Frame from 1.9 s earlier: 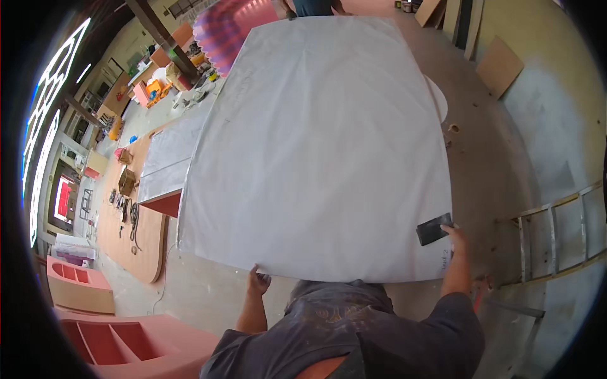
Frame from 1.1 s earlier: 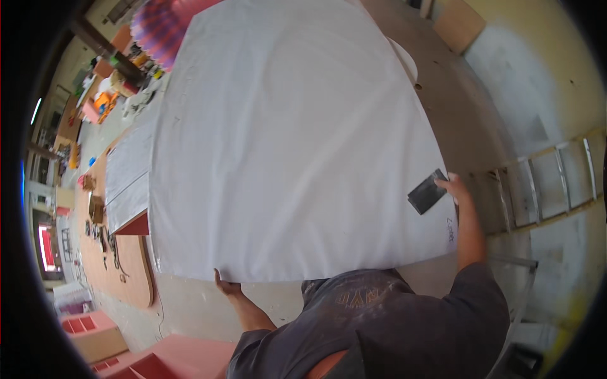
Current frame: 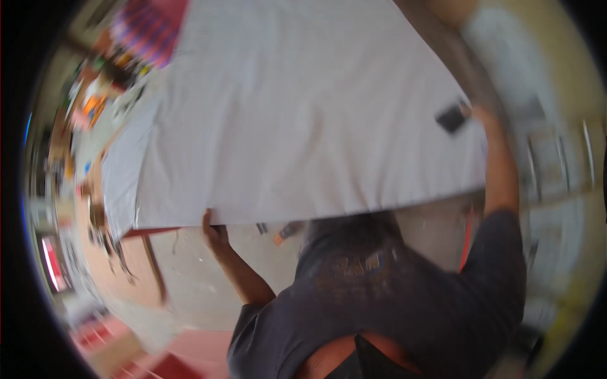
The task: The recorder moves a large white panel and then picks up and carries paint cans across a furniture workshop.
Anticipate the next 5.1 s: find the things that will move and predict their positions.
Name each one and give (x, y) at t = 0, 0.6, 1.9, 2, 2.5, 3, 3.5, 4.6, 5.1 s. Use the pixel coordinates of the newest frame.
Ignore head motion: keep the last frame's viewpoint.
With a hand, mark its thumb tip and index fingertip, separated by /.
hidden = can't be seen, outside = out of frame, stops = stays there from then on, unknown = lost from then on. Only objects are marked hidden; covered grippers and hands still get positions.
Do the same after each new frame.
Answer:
large white panel: (299, 99) (328, 82) (360, 45) (363, 47) (398, 44) (418, 38) (435, 37) (465, 42) (461, 39)
dark rectangular scraper: (452, 117) (442, 108) (476, 68) (480, 68) (503, 55) (505, 43) (504, 40) (509, 47) (508, 47)
left hand: (209, 211)/(211, 205) (197, 193)/(200, 185) (306, 123)/(299, 121) (312, 122)/(305, 119) (349, 98)/(341, 97) (367, 107)/(366, 105) (392, 116)/(392, 116) (409, 122)/(410, 123) (398, 116)/(399, 117)
right hand: (461, 108)/(470, 106) (450, 102)/(457, 105) (479, 61)/(480, 61) (482, 60)/(483, 61) (505, 47)/(509, 49) (509, 36)/(511, 39) (507, 31)/(510, 32) (512, 41)/(517, 40) (511, 41)/(515, 39)

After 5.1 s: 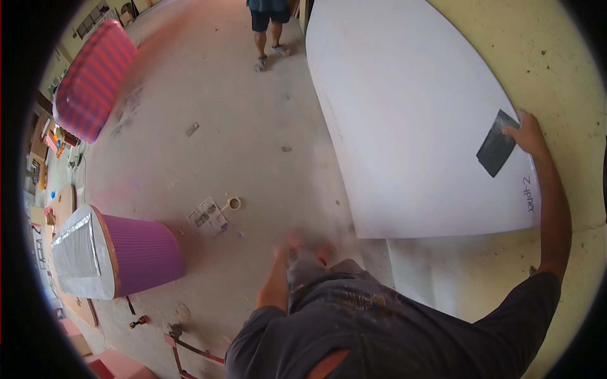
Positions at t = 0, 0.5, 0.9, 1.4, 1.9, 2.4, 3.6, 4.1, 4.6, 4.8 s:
dark rectangular scraper: (497, 143) (505, 154) (509, 147) (360, 224) (355, 218) (355, 226) (350, 225) (366, 173) (279, 190) (247, 196)
left hand: (292, 245)/(293, 245) (278, 230)/(280, 232) (271, 222)/(273, 222) (281, 248)/(282, 245) (280, 277)/(279, 277) (272, 266)/(270, 263) (275, 269)/(273, 265) (258, 284)/(256, 280) (293, 319)/(291, 315) (291, 319)/(290, 319)
right hand: (508, 130)/(517, 123) (516, 143)/(525, 135) (517, 148)/(521, 151) (360, 203)/(361, 203) (348, 198)/(351, 198) (345, 216)/(351, 208) (344, 222)/(351, 212) (359, 170)/(374, 143) (326, 242)/(324, 245) (330, 227)/(330, 226)

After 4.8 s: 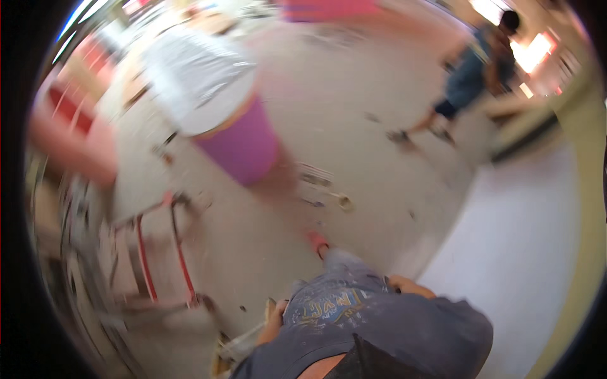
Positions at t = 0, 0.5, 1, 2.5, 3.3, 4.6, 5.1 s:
dark rectangular scraper: (377, 217) (320, 165) (258, 199) hidden hidden hidden (147, 128)
left hand: (284, 311)/(282, 310) (258, 252)/(254, 253) (262, 280)/(266, 282) (135, 220)/(137, 220) (114, 157)/(114, 159) (137, 137)/(143, 128) (116, 130)/(118, 132)
right hand: (389, 290)/(388, 288) (310, 171)/(309, 165) (264, 206)/(258, 201) (167, 157)/(170, 158) (139, 137)/(141, 139) (136, 188)/(138, 191) (148, 124)/(149, 125)

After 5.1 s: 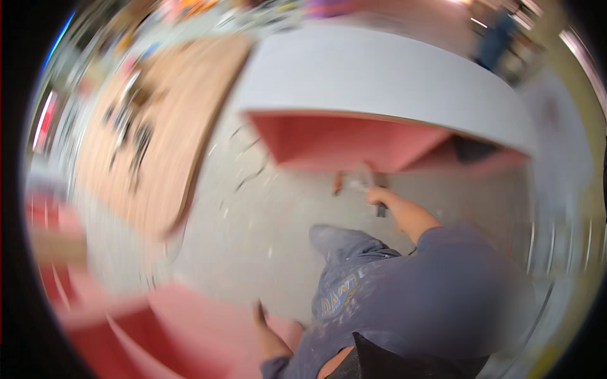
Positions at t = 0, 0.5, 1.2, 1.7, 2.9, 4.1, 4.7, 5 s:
dark rectangular scraper: (381, 208) (245, 189) (158, 209) (124, 222) (103, 278) (132, 365) outside outside
left hand: (258, 279)/(252, 278) (255, 296)/(261, 299) (135, 275)/(141, 276) (132, 285)/(137, 289) (112, 323)/(117, 327) (147, 373)/(149, 372) outside outside
right hand: (372, 202)/(372, 202) (235, 196)/(238, 196) (156, 225)/(160, 220) (124, 231)/(125, 231) (105, 285)/(106, 284) (135, 366)/(136, 365) outside outside

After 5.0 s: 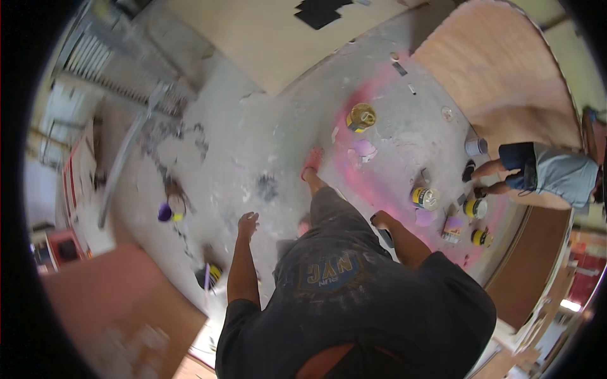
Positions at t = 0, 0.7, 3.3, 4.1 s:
dark rectangular scraper: (384, 234) (366, 110) (531, 2) (532, 22)
left hand: (258, 214)/(255, 213) (282, 81)/(280, 88) (470, 20)/(468, 22) (474, 17)/(470, 16)
right hand: (374, 222)/(372, 220) (358, 94)/(357, 94) outside (537, 21)/(537, 25)

